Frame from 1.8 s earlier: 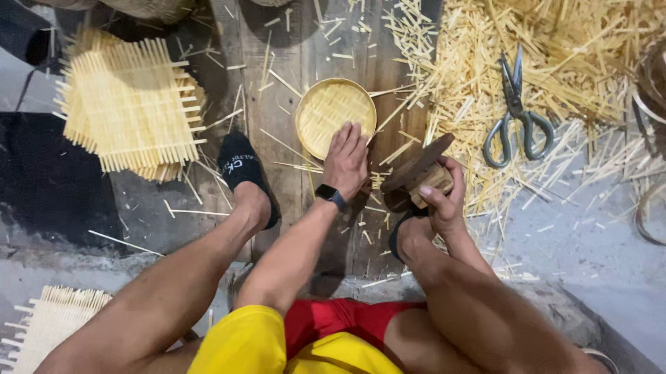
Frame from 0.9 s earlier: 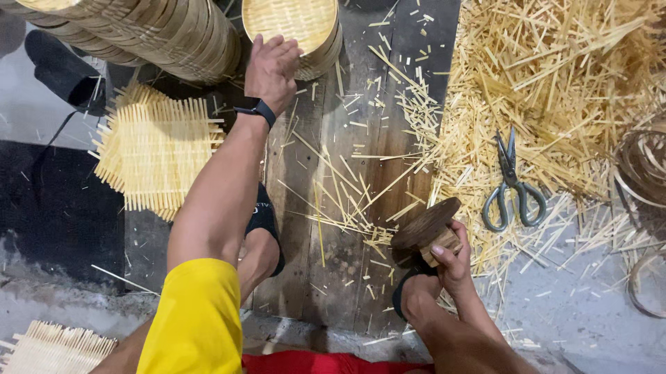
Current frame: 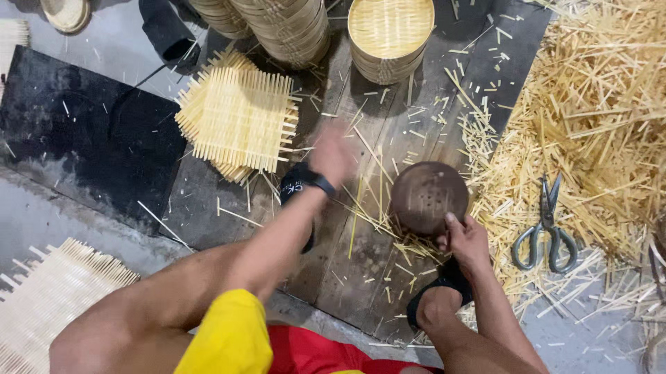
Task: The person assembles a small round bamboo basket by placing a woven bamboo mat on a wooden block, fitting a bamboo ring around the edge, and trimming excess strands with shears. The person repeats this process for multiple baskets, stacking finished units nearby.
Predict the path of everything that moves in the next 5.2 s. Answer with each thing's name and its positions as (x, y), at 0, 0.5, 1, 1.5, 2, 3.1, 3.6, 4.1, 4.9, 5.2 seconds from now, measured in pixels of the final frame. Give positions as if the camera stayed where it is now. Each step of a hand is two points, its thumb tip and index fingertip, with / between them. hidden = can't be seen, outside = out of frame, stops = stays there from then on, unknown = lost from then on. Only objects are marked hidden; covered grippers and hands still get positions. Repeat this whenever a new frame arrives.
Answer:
woven bamboo mat: (242, 117) (228, 109) (438, 194) (432, 194) (423, 201) (438, 207) stops
thin bamboo ring: hidden hidden hidden hidden hidden hidden hidden hidden (654, 336) (623, 345)
bunch of bamboo rings: outside outside outside outside outside (626, 333) (613, 335) (617, 346) (662, 336) (662, 336)
left hand: (352, 143)/(348, 126) (244, 119)/(239, 93) (402, 245)/(424, 230) (388, 182)/(384, 172) (370, 183)/(356, 161) (306, 151)/(288, 126) (289, 150)/(273, 127) (310, 144)/(297, 122) (623, 345)/(622, 315) (576, 312)/(577, 309)
right hand: (448, 214)/(444, 218) (485, 224)/(473, 225) (464, 212)/(465, 203) (457, 203)/(467, 193) (653, 243)/outside outside (655, 343)/(653, 338) (602, 359)/(590, 370) outside/(613, 367) outside

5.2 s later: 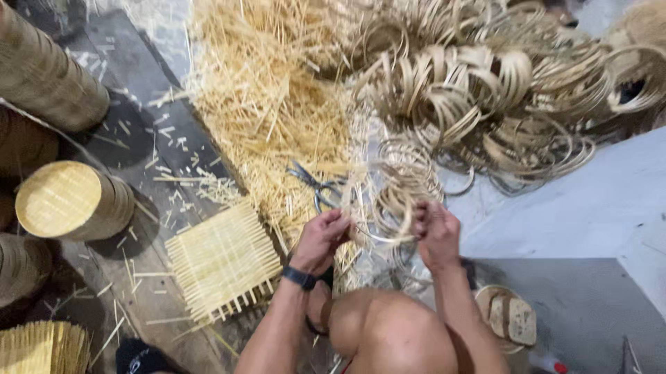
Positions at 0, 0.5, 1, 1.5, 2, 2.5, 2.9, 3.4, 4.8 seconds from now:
thin bamboo ring: (377, 208) (367, 200) (317, 192) (241, 255) (225, 256) (142, 206) (192, 243) (200, 239) (238, 247)
left hand: (344, 220)/(348, 216) (370, 230)/(367, 230) (286, 206)/(292, 198) (178, 212)/(187, 210) (105, 204)/(146, 242) (75, 241)/(101, 233) (122, 226)/(123, 248) (138, 244)/(151, 257) (205, 263)/(200, 263)
right hand: (437, 200)/(421, 202) (393, 214)/(388, 219) (345, 209)/(348, 175) (208, 215)/(202, 204) (155, 237)/(164, 227) (186, 167)/(182, 187) (207, 190)/(212, 212) (232, 218)/(227, 212) (255, 224)/(258, 218)

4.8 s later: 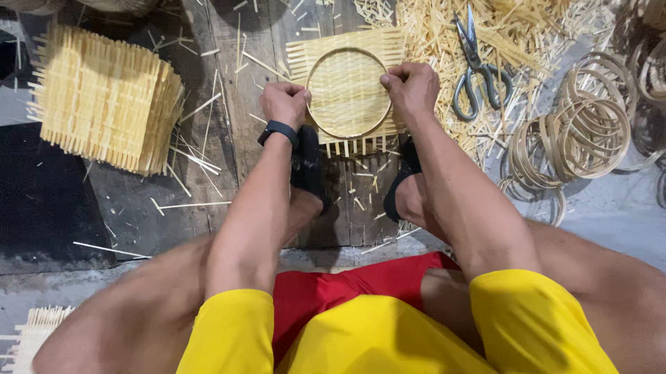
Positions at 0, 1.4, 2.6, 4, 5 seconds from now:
woven bamboo mat: (348, 91) (348, 91) (367, 48) (350, 79) hidden
thin bamboo ring: (349, 92) (348, 88) (361, 74) (348, 93) hidden
metal shears: (476, 64) (476, 64) (476, 64) (476, 64) (478, 80)
left hand: (307, 89)/(301, 87) (306, 83)/(302, 80) (345, 39)/(343, 36) (349, 49)/(344, 49) (367, 118)/(353, 64)
right hand: (383, 77)/(389, 71) (381, 67)/(387, 61) (328, 133)/(332, 85) (366, 34)/(373, 56) (465, 125)/(477, 108)

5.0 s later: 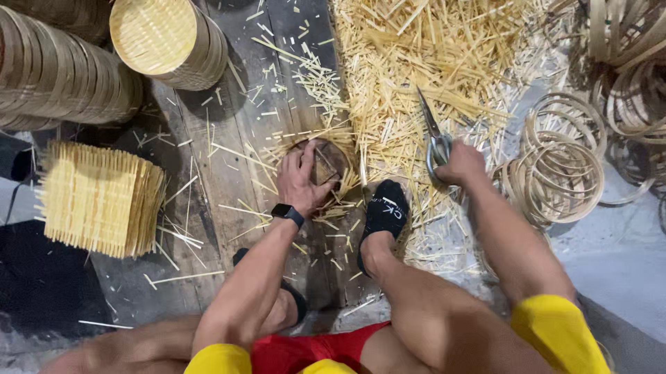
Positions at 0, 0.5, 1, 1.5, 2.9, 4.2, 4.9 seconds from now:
round wooden mold block: (321, 169) (321, 155) stops
metal shears: (436, 135) (429, 166) (387, 161) (389, 139) (370, 132) (370, 137) (377, 135)
left hand: (336, 181)/(312, 138) (343, 176)/(304, 131) (346, 167)/(319, 130) (344, 172)/(333, 129) (334, 181)/(329, 130) (337, 183)/(348, 152) (346, 176)/(313, 130)
right hand: (437, 173)/(448, 155) (421, 183)/(433, 172) (405, 180)/(413, 172) (396, 150)/(421, 146) (395, 151)/(414, 135) (385, 160)/(410, 139) (402, 151)/(421, 142)

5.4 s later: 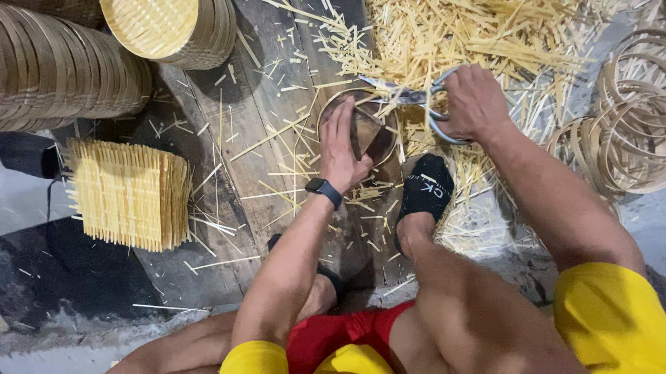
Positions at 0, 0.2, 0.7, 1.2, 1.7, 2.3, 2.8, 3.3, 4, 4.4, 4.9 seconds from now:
round wooden mold block: (360, 129) (360, 132) (361, 144) (367, 151) (367, 146) (362, 120) (361, 112) (385, 119) (425, 137) (414, 147) (417, 144)
woven bamboo mat: hidden hidden hidden hidden hidden hidden hidden hidden (324, 106) (317, 104) outside
metal shears: (411, 97) (408, 100) (483, 81) (485, 70) stops
left hand: (366, 157)/(350, 99) (358, 161)/(356, 100) (344, 104)/(330, 98) (360, 104)/(356, 100) (340, 131)/(333, 132) (353, 149)/(355, 141) (340, 140)/(331, 123) (354, 99)/(354, 96) (294, 129)/(298, 124) (317, 145)/(329, 132) (174, 29)/(178, 4)
right hand: (434, 115)/(461, 95) (436, 108)/(453, 107) (470, 120)/(498, 86) (393, 124)/(399, 128) (394, 133)/(398, 137) (390, 132)/(392, 140) (400, 117)/(391, 126) (368, 141)/(383, 131) (446, 152)/(426, 132) (429, 158)/(412, 143) (432, 153)/(417, 139)

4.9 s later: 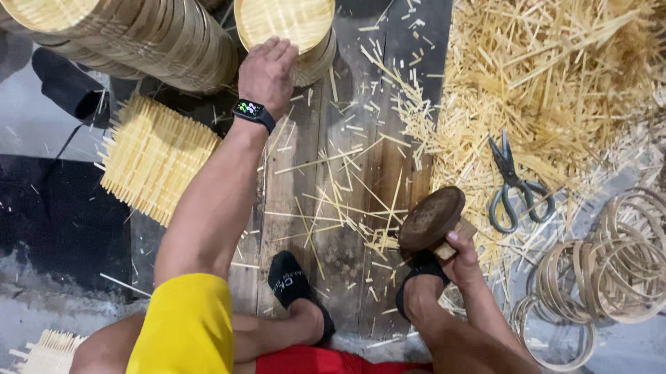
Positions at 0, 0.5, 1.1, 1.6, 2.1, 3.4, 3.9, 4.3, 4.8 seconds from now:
round wooden mold block: (434, 221) (435, 221) (399, 172) (395, 178) hidden hidden hidden hidden hidden
woven bamboo mat: (284, 16) (279, 13) (276, 31) stops
woven bamboo mat: (156, 158) (156, 158) (156, 158) (159, 157) (378, 184) (398, 219) stops
thin bamboo ring: hidden hidden hidden hidden hidden (625, 298) (612, 296) (431, 352) (406, 339)
left hand: (283, 59)/(296, 43) (284, 63)/(294, 53) (359, 170)/(353, 160) (190, 166)/(172, 149) (380, 231)/(391, 216) (332, 187)/(297, 158) (466, 250)/(476, 223) (396, 230)/(405, 280) (345, 211)/(356, 279)
right hand: (450, 235)/(438, 217) (452, 234)/(441, 215) (418, 186)/(411, 197) (435, 204)/(421, 210) (460, 199)/(445, 197) (576, 282)/(593, 289) (627, 275)/(622, 255) (403, 289)/(409, 273) (356, 302)/(373, 278)

